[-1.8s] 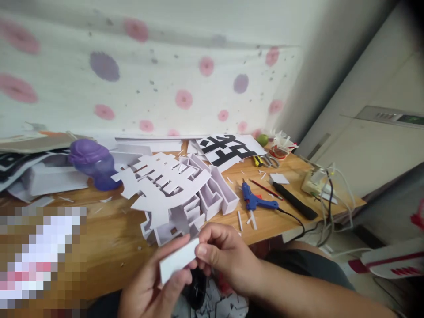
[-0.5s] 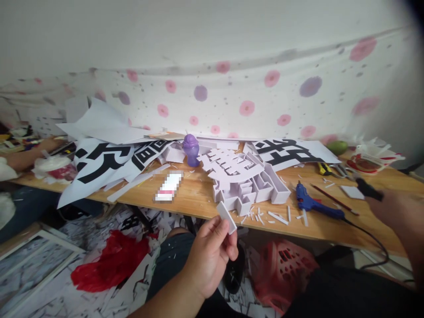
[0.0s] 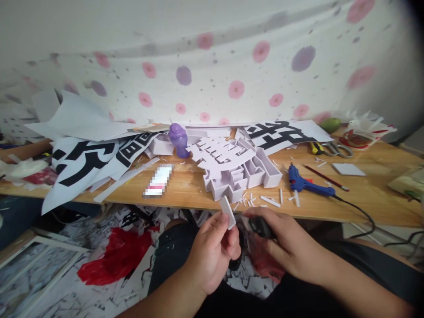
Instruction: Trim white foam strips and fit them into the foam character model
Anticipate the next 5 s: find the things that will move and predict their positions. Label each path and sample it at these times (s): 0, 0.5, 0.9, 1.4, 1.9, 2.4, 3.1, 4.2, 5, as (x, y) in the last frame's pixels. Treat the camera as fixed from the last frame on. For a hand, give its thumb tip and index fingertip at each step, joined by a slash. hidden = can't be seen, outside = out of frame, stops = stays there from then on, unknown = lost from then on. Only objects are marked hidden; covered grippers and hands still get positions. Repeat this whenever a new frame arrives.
small white foam strip: (228, 212) (232, 217) (232, 217) (234, 224) (234, 228) (231, 233) (236, 235) (238, 243) (239, 252)
black utility knife: (264, 230) (256, 238) (256, 239) (256, 244) (256, 243) (263, 226) (257, 250) (259, 257) (255, 248)
left hand: (228, 213)/(230, 233) (231, 217)/(233, 235) (232, 218)/(236, 238) (232, 226)/(236, 242) (232, 229)/(240, 240) (231, 235)/(232, 262) (237, 239)/(243, 253) (239, 251)/(250, 260) (238, 253)/(244, 273)
right hand: (264, 238)/(246, 220) (264, 238)/(256, 234) (259, 234)/(258, 236) (253, 233)/(257, 239) (252, 231)/(257, 237) (261, 227)/(258, 227) (252, 238)/(256, 244) (251, 245)/(256, 250) (251, 238)/(255, 242)

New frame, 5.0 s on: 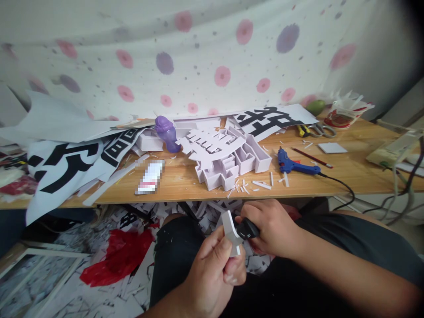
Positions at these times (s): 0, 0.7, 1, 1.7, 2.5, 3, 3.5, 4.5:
small white foam strip: (231, 233) (237, 242) (232, 238) (225, 224) (244, 219) (241, 158) (235, 161) (236, 159)
black utility knife: (248, 230) (250, 218) (250, 220) (254, 212) (262, 198) (259, 147) (252, 153) (256, 146)
left hand: (230, 234)/(236, 252) (234, 242)/(240, 266) (230, 240)/(234, 262) (226, 226)/(227, 241) (241, 222)/(242, 228) (213, 185)/(219, 178) (217, 183)/(222, 171) (208, 178)/(212, 168)
right hand: (243, 220)/(247, 223) (246, 214)/(245, 214) (248, 220)/(245, 219) (239, 213)/(247, 218) (242, 209)/(252, 212) (245, 147)/(252, 153) (241, 155)/(245, 158) (239, 152)/(245, 157)

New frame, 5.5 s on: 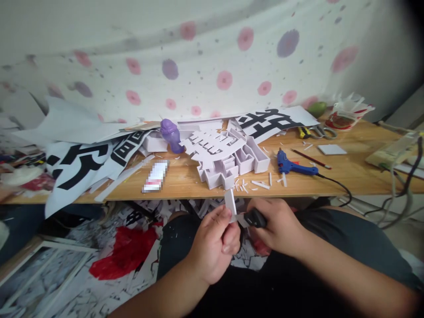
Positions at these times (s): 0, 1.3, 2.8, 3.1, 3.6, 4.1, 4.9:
small white foam strip: (231, 206) (231, 212) (236, 230) (238, 230) (228, 224) (231, 230) (229, 226)
black utility knife: (256, 219) (249, 223) (249, 220) (249, 216) (249, 209) (244, 214) (249, 212)
left hand: (230, 208)/(228, 226) (233, 217)/(230, 231) (234, 232)/(233, 254) (237, 232)/(236, 255) (229, 226)/(226, 244) (233, 235)/(230, 254) (230, 231)/(235, 238)
right hand: (253, 221)/(250, 219) (244, 216)/(247, 220) (245, 216)/(248, 218) (245, 212)/(248, 214) (242, 213)/(245, 216) (241, 214)/(243, 215) (232, 213)/(230, 212)

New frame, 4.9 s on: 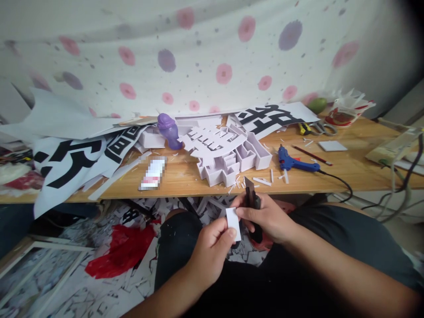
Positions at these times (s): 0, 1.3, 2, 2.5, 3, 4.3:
small white foam strip: (233, 224) (229, 232) (231, 237) (223, 244) (218, 234) (221, 233)
black utility knife: (254, 210) (242, 227) (242, 223) (231, 214) (241, 208) (246, 211)
left hand: (234, 229)/(238, 236) (227, 222)/(226, 241) (228, 226)/(228, 248) (220, 229)/(219, 253) (215, 225)/(218, 233) (220, 223)/(217, 239)
right hand: (236, 211)/(233, 210) (245, 225)/(243, 223) (243, 222)/(241, 220) (233, 219)/(233, 217) (232, 212)/(235, 216) (240, 213)/(242, 215)

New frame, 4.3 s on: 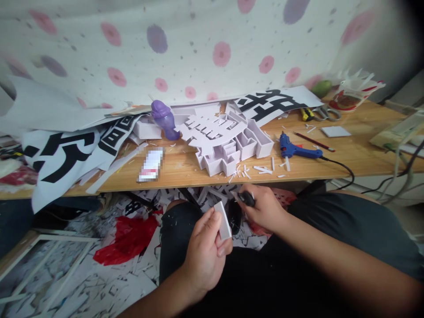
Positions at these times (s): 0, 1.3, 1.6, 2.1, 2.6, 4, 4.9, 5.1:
small white foam strip: (223, 221) (226, 183) (234, 143) (238, 138) (236, 141) (238, 136) (235, 138) (236, 141)
black utility knife: (248, 199) hidden hidden (331, 144) stops
left hand: (222, 211)/(218, 227) (227, 179)/(224, 184) (231, 145)/(228, 147) (230, 135)/(233, 138) (228, 141)/(230, 146) (229, 141)/(232, 141) (229, 134)/(231, 138) (227, 140)/(230, 146)

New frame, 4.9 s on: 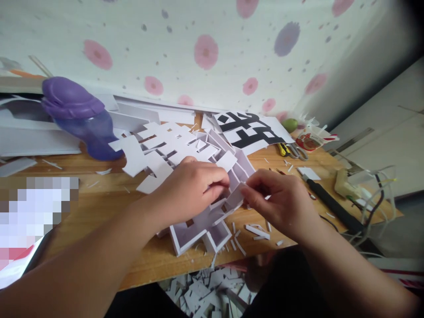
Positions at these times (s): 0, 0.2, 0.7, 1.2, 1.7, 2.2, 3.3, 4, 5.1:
small white foam strip: (235, 199) (233, 200) (225, 206) (222, 209) (232, 199) (229, 201) (224, 206) stops
left hand: (224, 188)/(226, 195) (217, 193)/(221, 204) (215, 193)/(216, 205) (214, 195)/(214, 206) stops
right hand: (242, 190)/(245, 198) (241, 193)/(248, 204) (232, 201)/(243, 214) (231, 205)/(244, 216) (237, 194)/(246, 207) (233, 195)/(244, 210) (230, 202)/(244, 216) (229, 203)/(243, 213) (233, 205)/(236, 209)

